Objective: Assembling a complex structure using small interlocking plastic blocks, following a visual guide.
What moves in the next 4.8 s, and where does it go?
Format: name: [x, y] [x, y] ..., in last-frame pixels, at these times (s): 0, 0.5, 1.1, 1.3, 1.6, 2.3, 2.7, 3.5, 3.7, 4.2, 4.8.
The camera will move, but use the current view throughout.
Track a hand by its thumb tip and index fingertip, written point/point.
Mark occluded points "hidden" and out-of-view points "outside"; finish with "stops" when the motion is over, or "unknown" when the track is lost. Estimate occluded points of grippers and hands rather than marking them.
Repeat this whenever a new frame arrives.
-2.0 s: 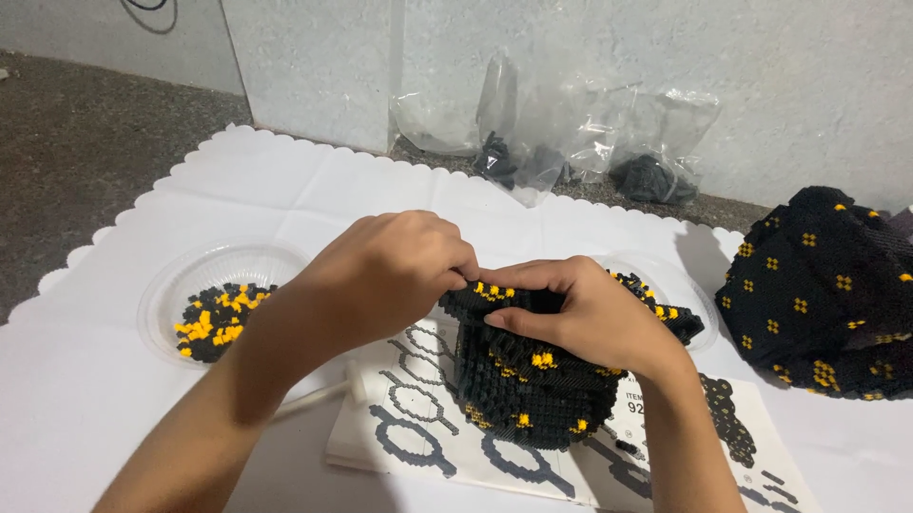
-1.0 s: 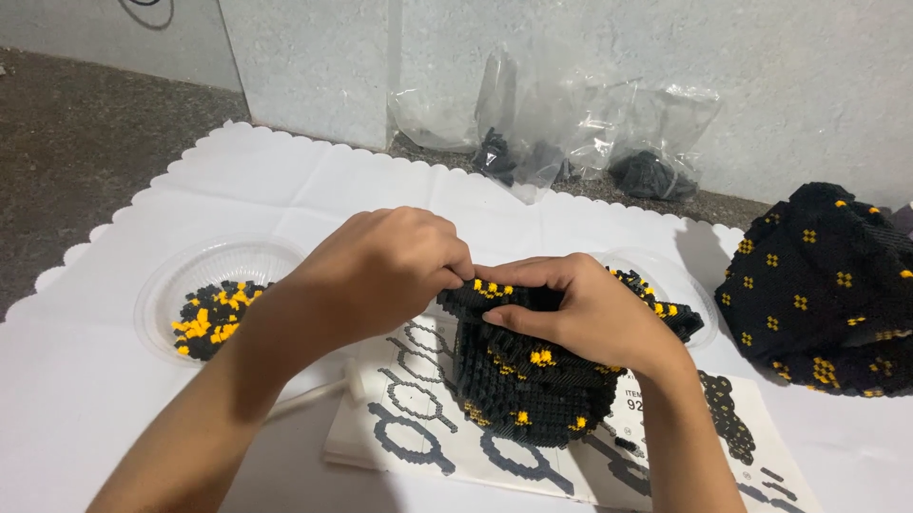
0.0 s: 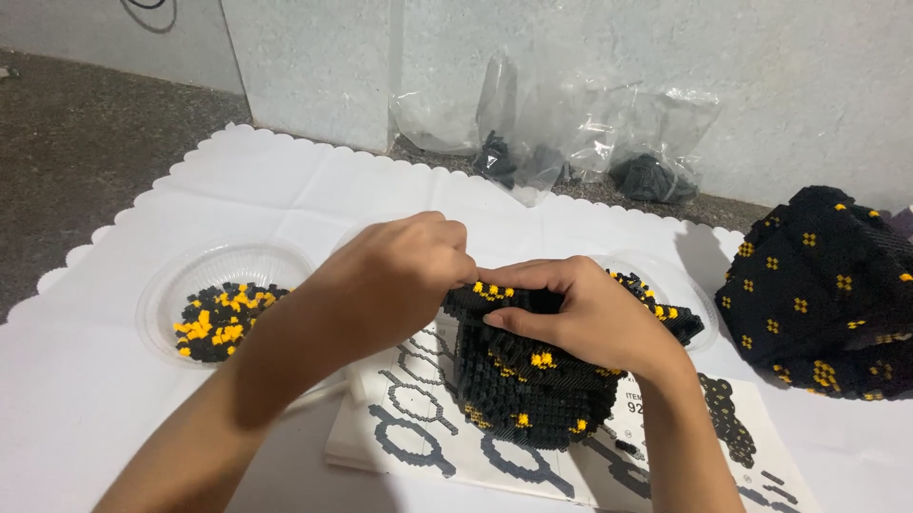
small white mallet: [322, 393] [352, 362] [399, 312] [461, 266] [462, 269] [458, 211] [448, 221] [495, 288] [510, 288] [549, 264] [496, 257]
left hand: [412, 265]/[431, 292] [440, 284]/[438, 283] [365, 330]/[393, 315] [434, 269]/[462, 249] [397, 288]/[464, 254] [413, 229]/[459, 200] [412, 244]/[452, 220] [418, 310]/[491, 276] [417, 312]/[500, 267] [460, 278]/[542, 244] [424, 272]/[485, 240]
right hand: [490, 321]/[468, 282] [492, 327]/[471, 279] [493, 332]/[465, 253] [494, 334]/[471, 255] [495, 336]/[473, 250] [497, 333]/[469, 264] [496, 331]/[470, 265] [497, 330]/[475, 262] [499, 333]/[483, 244] [506, 355]/[512, 204] [504, 356]/[511, 194]

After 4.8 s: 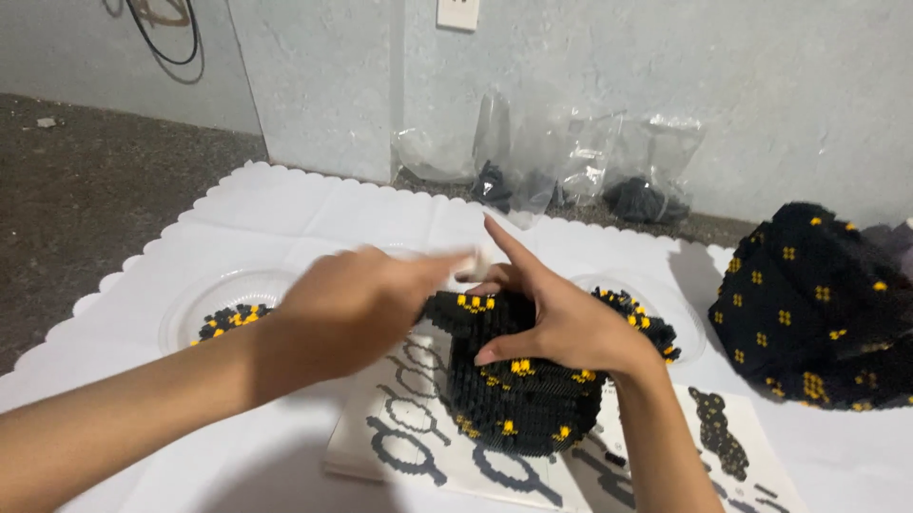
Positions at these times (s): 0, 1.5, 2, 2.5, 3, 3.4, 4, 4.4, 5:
black and yellow hollow block model with two side arms: [524, 369] [535, 373] [527, 368] [522, 363] [521, 360] [526, 339] [532, 338] [574, 322] [603, 318]
small white mallet: [462, 269] [355, 409] [284, 447] stops
left hand: [409, 286]/[467, 258] [342, 424]/[363, 385] [461, 294]/[461, 276] [453, 313]/[445, 270] [446, 302]/[446, 282] [485, 357]/[457, 296] [488, 346]/[464, 301] [466, 309]/[467, 280] [415, 277]/[432, 282]
right hand: [481, 360]/[485, 216] [669, 292]/[658, 270] [613, 325]/[610, 312] [621, 333]/[628, 308] [623, 326]/[634, 305] [633, 314]/[639, 297] [580, 378]/[606, 337] [610, 337]/[626, 311] [640, 337]/[657, 309]

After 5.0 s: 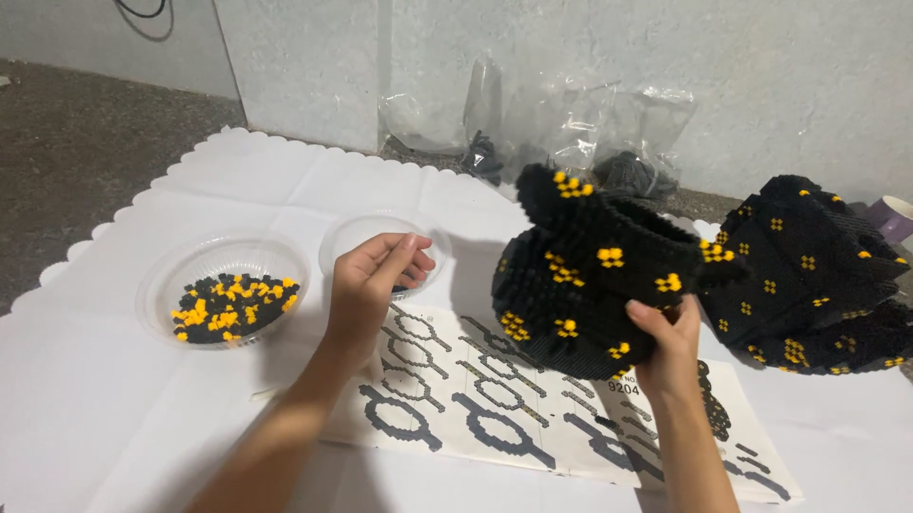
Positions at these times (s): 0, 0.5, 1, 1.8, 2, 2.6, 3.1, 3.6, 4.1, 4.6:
black and yellow hollow block model with two side arms: [595, 285] [552, 302] [553, 304] [567, 309] [564, 315] [559, 327] [583, 324] [542, 326] [531, 336] [519, 334]
printed instruction sheet: [542, 402] [542, 402] [542, 402] [542, 402] [542, 402] [542, 402] [540, 416] [502, 418] stops
left hand: [409, 238]/[426, 246] [493, 336]/[486, 261] [501, 336]/[493, 266] [456, 281]/[455, 239] [455, 276]/[445, 213] [456, 271]/[466, 257] [448, 436]/[468, 335] [454, 306]/[439, 257] [441, 277]/[451, 250] [444, 281]/[447, 246]
right hand: [631, 302]/[648, 276] [576, 313]/[595, 294] [626, 284]/[609, 284] [638, 308]/[639, 306] [620, 312]/[623, 290] [614, 319]/[643, 266] [661, 312]/[675, 265] [613, 324]/[647, 271] [713, 274]/[724, 271] [468, 259]/[451, 247]

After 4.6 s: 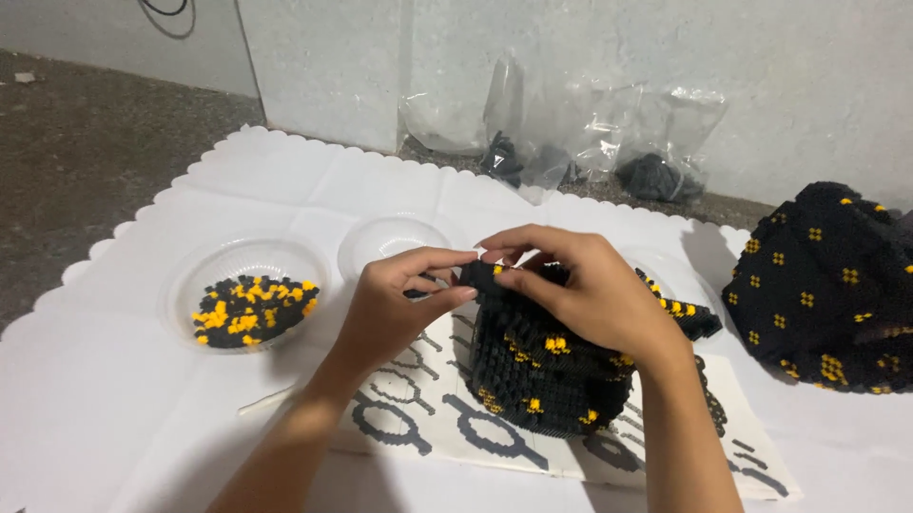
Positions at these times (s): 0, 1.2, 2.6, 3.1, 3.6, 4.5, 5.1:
black and yellow hollow block model with two side arms: [552, 352] [563, 362] [566, 370] stops
left hand: [471, 293]/[475, 256] [482, 299]/[486, 271] [482, 298]/[488, 288] [473, 269]/[480, 288] [503, 278]/[488, 287] [509, 277]/[492, 277] [401, 335]/[408, 333]
right hand: [499, 273]/[481, 259] [525, 293]/[500, 277] [536, 294]/[511, 282] [521, 302]/[504, 292] [526, 301]/[504, 294] [521, 301]/[507, 237] [518, 301]/[506, 243]

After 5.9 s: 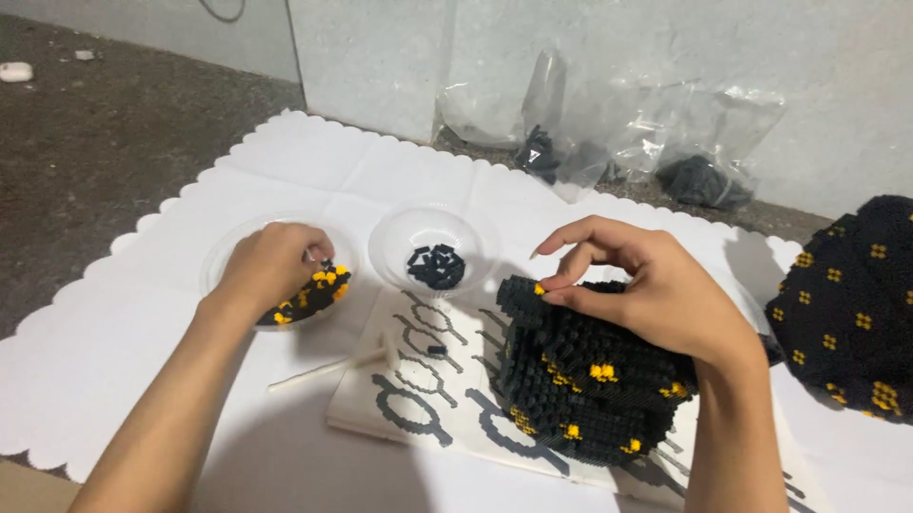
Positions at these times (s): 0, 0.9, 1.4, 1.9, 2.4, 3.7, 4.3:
black and yellow hollow block model with two side arms: [595, 373] [597, 371] [615, 381] [621, 376] stops
left hand: [297, 262]/[325, 265] [441, 220]/[446, 220] [546, 260]/[557, 271] [559, 290]/[552, 293] [552, 288]/[571, 288] [563, 295]/[552, 298] [555, 291]/[556, 295]
right hand: [551, 293]/[545, 260] [562, 297]/[540, 278] [576, 308]/[558, 295] stops

